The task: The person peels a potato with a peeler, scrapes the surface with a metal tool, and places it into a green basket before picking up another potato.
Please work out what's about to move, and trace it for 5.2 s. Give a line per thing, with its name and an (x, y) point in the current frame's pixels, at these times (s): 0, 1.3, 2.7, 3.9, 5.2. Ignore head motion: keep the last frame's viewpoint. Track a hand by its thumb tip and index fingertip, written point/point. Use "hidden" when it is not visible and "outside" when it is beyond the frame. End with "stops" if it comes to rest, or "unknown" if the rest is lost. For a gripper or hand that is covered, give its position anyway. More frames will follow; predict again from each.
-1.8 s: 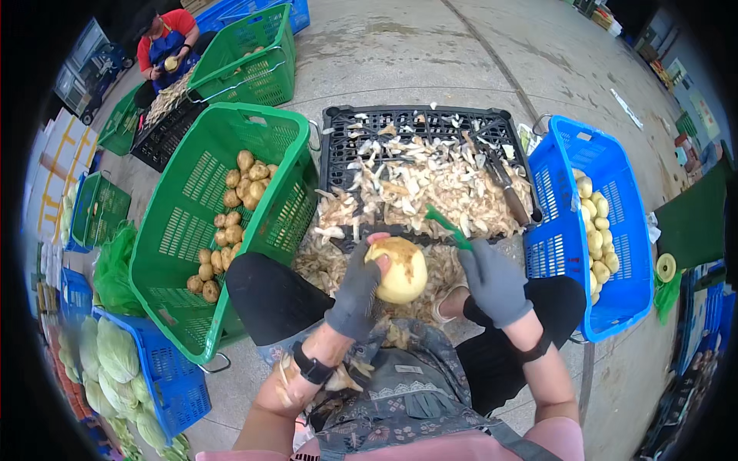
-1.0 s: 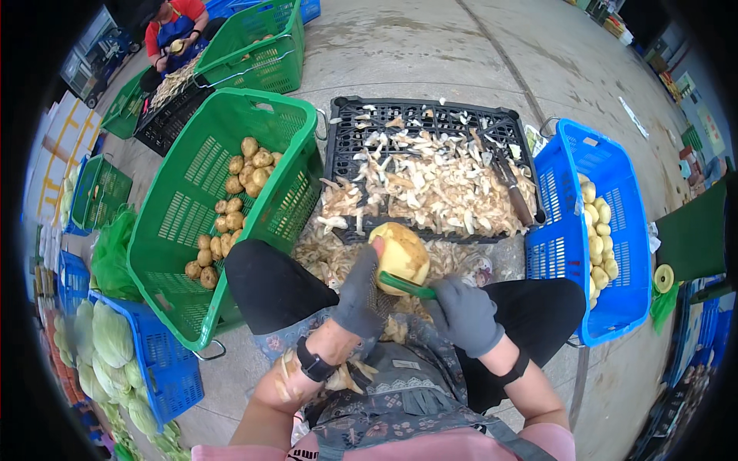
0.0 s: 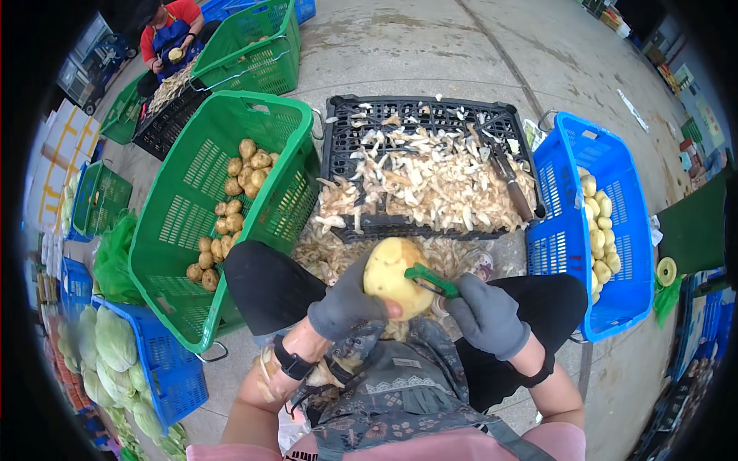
green vegetable peeler: (431, 280) (447, 220) (424, 225) (430, 263) (427, 232)
large peeled yellow potato: (398, 278) (386, 282) (379, 260) (385, 295) (383, 263)
left hand: (399, 309)/(408, 248) (384, 309)/(398, 255) (348, 238)/(374, 235) (383, 306)/(379, 261) (350, 238)/(388, 233)
right hand: (445, 312)/(449, 291) (447, 270)/(459, 263) (435, 261)/(443, 251) (446, 301)/(457, 293) (436, 276)/(441, 266)

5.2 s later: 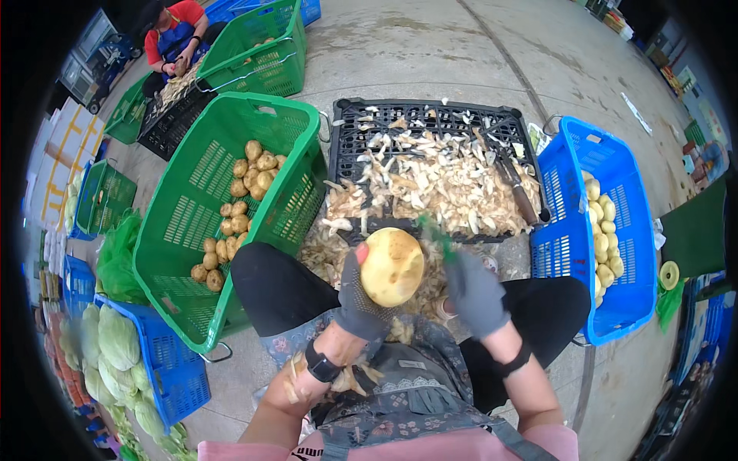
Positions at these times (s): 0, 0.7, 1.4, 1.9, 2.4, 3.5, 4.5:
green vegetable peeler: (436, 236) (421, 275) (417, 255) (437, 260) (448, 230) (446, 291) (463, 218)
large peeled yellow potato: (392, 266) (395, 270) (390, 283) (389, 280) (400, 290) (428, 287) (423, 263)
left hand: (359, 242)/(397, 237) (368, 254)/(397, 243) (377, 288)/(381, 244) (364, 276)/(382, 241) (369, 261)/(405, 254) (429, 316)/(425, 250) (424, 263)/(415, 237)
right hand: (444, 280)/(449, 270) (443, 293)/(450, 287) (427, 294)/(438, 291) (443, 292)/(454, 290) (451, 279)/(463, 266) (467, 309)/(472, 286) (455, 264)/(456, 245)

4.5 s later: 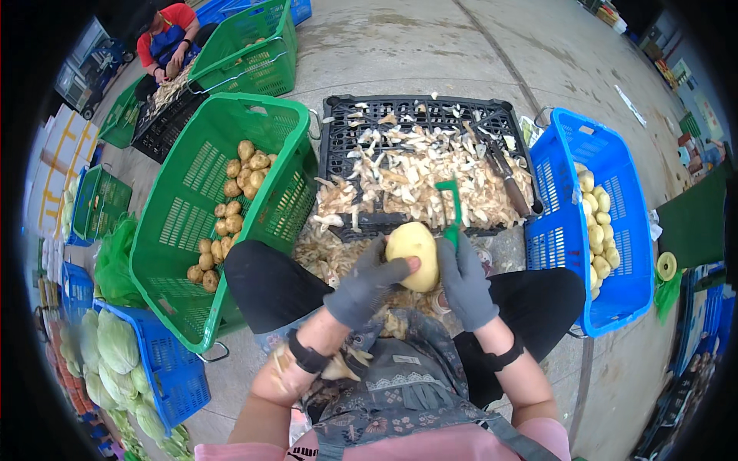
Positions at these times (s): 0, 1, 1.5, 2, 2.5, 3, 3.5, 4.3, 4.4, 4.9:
green vegetable peeler: (452, 210) (441, 230) (424, 259) (470, 206) (416, 277) (423, 253) (424, 262) (399, 290) (417, 267) (413, 278)
large peeled yellow potato: (413, 256) (404, 264) (405, 264) (423, 269) (401, 254) (400, 259) (399, 264) (405, 267) (401, 267) (399, 268)
left hand: (413, 256)/(405, 231) (414, 294)/(396, 236) (418, 302)/(397, 238) (417, 283)/(422, 233) (376, 231)/(407, 234) (365, 227)/(395, 220) (367, 229)/(398, 222) (370, 231)/(403, 230) stops
right hand: (445, 256)/(446, 237) (444, 270)/(450, 259) (451, 278)/(460, 261) (439, 267)/(446, 238) (440, 294)/(443, 281) (440, 283)/(445, 270) (445, 278)/(456, 268) (432, 306)/(435, 289) (438, 294)/(443, 279) (441, 297)/(448, 285)

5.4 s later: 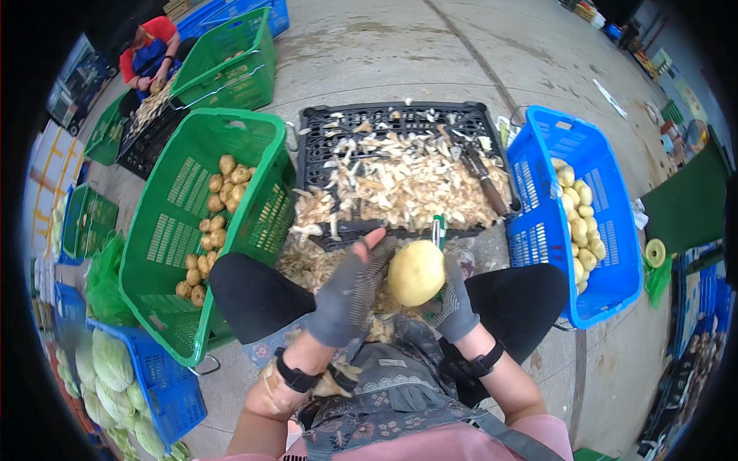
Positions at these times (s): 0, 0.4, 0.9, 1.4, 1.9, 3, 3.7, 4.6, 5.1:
green vegetable peeler: (439, 233) (580, 235) (585, 231) hidden hidden hidden (360, 192) (367, 213) (390, 208)
large peeled yellow potato: (416, 273) (578, 206) hidden hidden hidden hidden (599, 220) stops
brown-skinned potato: hidden hidden hidden (255, 301) (255, 301) hidden (288, 218) (366, 215) (364, 211)
left hand: (361, 246)/(381, 234) (330, 247)/(340, 256) (136, 247)/(143, 258) (205, 299)/(204, 293) (248, 313)/(249, 309) (280, 307)/(284, 302) (281, 216)/(291, 197) (373, 235)/(351, 205) (374, 228)/(349, 202)
right hand: (443, 259)/(415, 253) (593, 219)/(575, 202) (588, 224)/(584, 217) (568, 191)/(565, 201) (556, 171)/(557, 182) (580, 192)/(577, 199) (364, 238)/(353, 211) (385, 231)/(392, 231) (398, 230)/(406, 235)

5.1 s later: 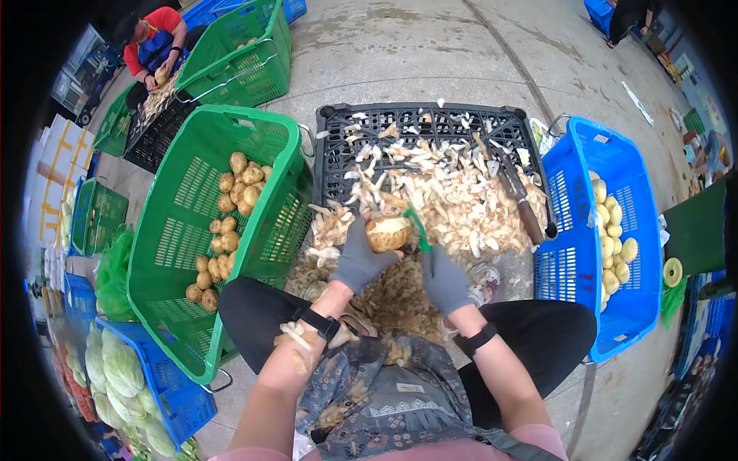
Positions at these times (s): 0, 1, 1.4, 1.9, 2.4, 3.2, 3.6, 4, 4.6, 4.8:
green vegetable peeler: (417, 228) (432, 226) (428, 227) (426, 222) (397, 228) (388, 231) (383, 233) (389, 235) (419, 222) (423, 222)
right hand: (426, 254)/(433, 258) (435, 245)/(442, 248) (426, 249)/(433, 251) (426, 242)/(433, 243) (414, 249)/(420, 250) (407, 252)/(415, 249) (397, 258)/(406, 257) (401, 259)/(411, 257) (425, 246)/(434, 250) (428, 241)/(437, 246)

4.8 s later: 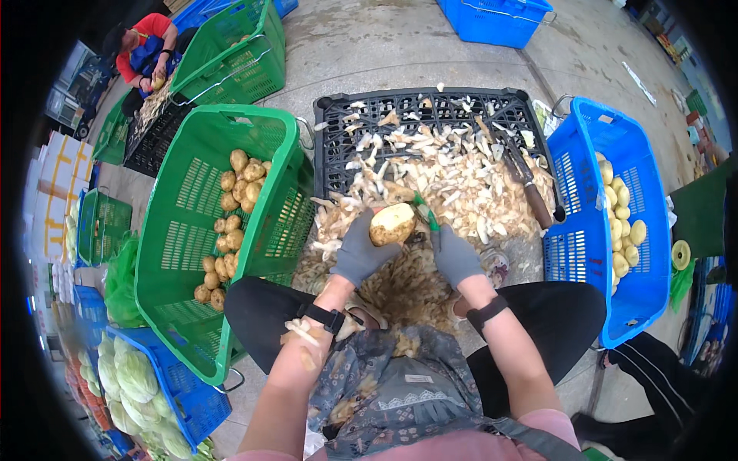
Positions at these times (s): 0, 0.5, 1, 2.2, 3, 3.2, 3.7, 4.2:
green vegetable peeler: (427, 212) (427, 219) (416, 221) (394, 229) (425, 215) (409, 218) (432, 211) (381, 231)
right hand: (433, 232)/(443, 236) (434, 242)/(441, 244) (424, 245)/(434, 244) (417, 248)/(426, 249) (433, 239)/(441, 242) (428, 240)/(437, 242) (429, 239)/(438, 240) (404, 249)/(412, 245)

